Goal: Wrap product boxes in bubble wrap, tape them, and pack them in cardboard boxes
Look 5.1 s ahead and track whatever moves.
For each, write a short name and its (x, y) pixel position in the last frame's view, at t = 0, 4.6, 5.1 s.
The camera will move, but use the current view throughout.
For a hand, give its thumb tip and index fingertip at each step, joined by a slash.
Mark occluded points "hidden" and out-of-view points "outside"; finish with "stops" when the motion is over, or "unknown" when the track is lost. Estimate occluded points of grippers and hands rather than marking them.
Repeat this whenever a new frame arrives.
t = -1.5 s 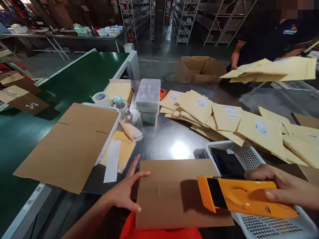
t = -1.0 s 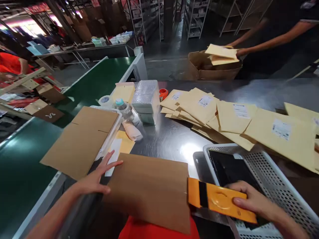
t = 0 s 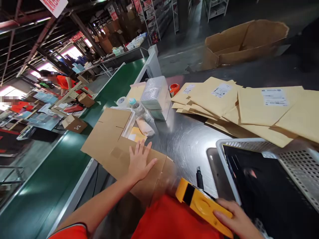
yellow tape dispenser: (203, 207) (201, 153) (201, 153)
right hand: (212, 209)/(219, 219) (230, 156)/(253, 154) (262, 195)/(264, 190)

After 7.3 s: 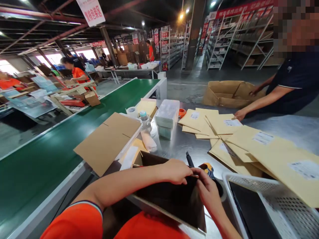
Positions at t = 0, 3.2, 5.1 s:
brown cardboard box: (167, 194) hidden (164, 207)
bubble-wrapped product box: (168, 113) (177, 116) (168, 181)
left hand: (185, 184)/(190, 180) (165, 115)/(164, 118) (147, 153)/(148, 161)
right hand: (194, 175)/(189, 172) (176, 116)/(175, 122) (186, 168)/(184, 178)

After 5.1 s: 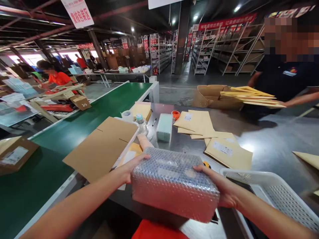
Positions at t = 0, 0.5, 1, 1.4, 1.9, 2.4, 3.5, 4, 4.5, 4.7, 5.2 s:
brown cardboard box: (172, 216) (172, 216) (172, 216) (172, 216) (172, 191) (169, 198) (172, 197) (167, 198) (166, 199) (165, 200) (168, 200)
yellow tape dispenser: (207, 165) (207, 165) (207, 165) (207, 165) (207, 165) (207, 165) (207, 165) (207, 165) (207, 165) (210, 177) hidden
bubble-wrapped product box: (174, 183) (173, 176) (171, 186) (167, 185) (165, 185) (165, 185) hidden hidden hidden hidden hidden
left hand: (152, 156)/(153, 164) (150, 162)/(153, 165) (153, 176)/(153, 174) (159, 190)/(159, 175) (142, 173)/(145, 172) (146, 175)/(145, 166) (152, 186)/(150, 166) (148, 182)/(142, 167) (150, 181)/(145, 174) (150, 182)/(144, 174) (151, 182)/(147, 172)

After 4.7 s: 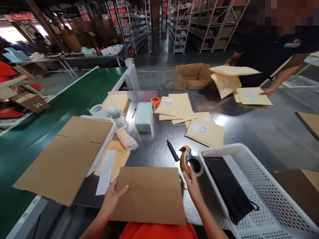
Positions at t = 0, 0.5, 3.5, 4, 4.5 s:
brown cardboard box: (149, 195) (149, 196) (123, 190) (125, 201) (147, 197)
yellow tape dispenser: (189, 161) hidden hidden (136, 188) (211, 198)
left hand: (129, 183)/(125, 174) (129, 184)/(126, 173) (124, 210)/(124, 183) (121, 208)/(127, 172) (121, 204)/(123, 173)

